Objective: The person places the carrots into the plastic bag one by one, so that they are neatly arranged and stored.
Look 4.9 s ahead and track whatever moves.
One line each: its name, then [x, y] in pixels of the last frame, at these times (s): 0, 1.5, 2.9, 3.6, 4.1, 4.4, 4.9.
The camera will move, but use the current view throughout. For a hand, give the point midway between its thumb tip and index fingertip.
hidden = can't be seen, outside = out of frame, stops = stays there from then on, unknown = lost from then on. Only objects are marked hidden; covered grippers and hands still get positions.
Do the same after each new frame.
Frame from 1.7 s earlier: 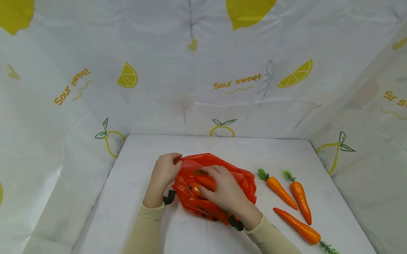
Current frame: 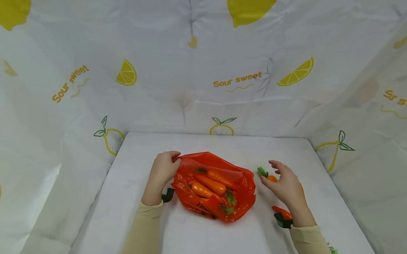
carrot with broad green leaves: [272, 180] [276, 187] [272, 172] [246, 167] [228, 171] [219, 174] [209, 178]
right hand: [270, 171] [273, 182] [269, 167] [242, 162] [223, 166] [215, 171] [205, 177]

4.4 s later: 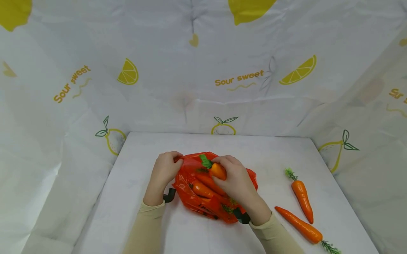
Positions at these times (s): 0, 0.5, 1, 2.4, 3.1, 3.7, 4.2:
carrot with broad green leaves: [221, 174] [211, 179] [207, 183] [207, 185] [207, 183] [212, 187] [212, 187]
right hand: [217, 171] [207, 177] [205, 181] [204, 182] [202, 183] [211, 176] [234, 165]

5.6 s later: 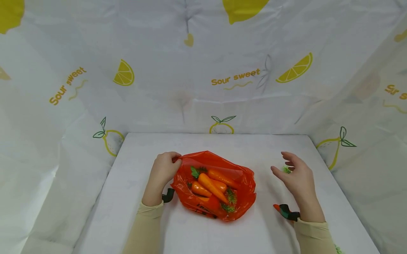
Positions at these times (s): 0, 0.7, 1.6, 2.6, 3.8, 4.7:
plump carrot with feathery leaves: [300, 197] [300, 197] [295, 187] [295, 183] [275, 163] [239, 164]
right hand: [282, 161] [294, 168] [297, 180] [296, 175] [271, 155] [234, 159]

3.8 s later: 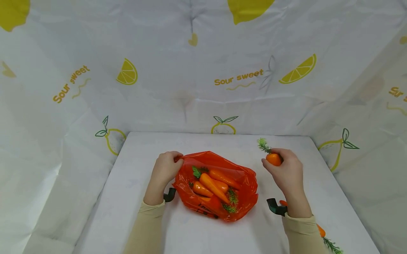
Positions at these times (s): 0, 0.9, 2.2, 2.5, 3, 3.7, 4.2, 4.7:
plump carrot with feathery leaves: [277, 164] [242, 165] [217, 175] [217, 176] [216, 178] [216, 177] [221, 179] [221, 179]
right hand: [273, 156] [236, 159] [212, 174] [211, 176] [211, 177] [210, 175] [211, 174] [223, 170]

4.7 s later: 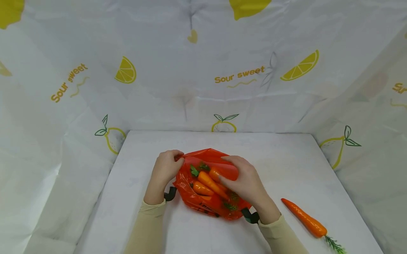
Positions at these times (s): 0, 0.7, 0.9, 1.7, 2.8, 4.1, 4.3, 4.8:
right hand: [224, 169] [254, 167] [265, 169] [294, 181] [299, 199] [296, 209] [296, 209] [297, 205]

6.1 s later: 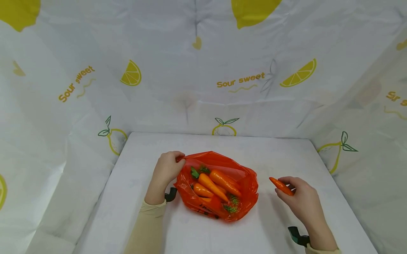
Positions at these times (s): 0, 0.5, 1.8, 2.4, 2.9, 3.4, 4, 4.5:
long carrot with feathery leaves: [288, 190] [278, 183] [244, 173] [233, 173] [223, 175] [214, 179] [206, 185] [203, 188]
right hand: [283, 188] [273, 179] [238, 171] [228, 171] [217, 175] [208, 179] [200, 184] [197, 187]

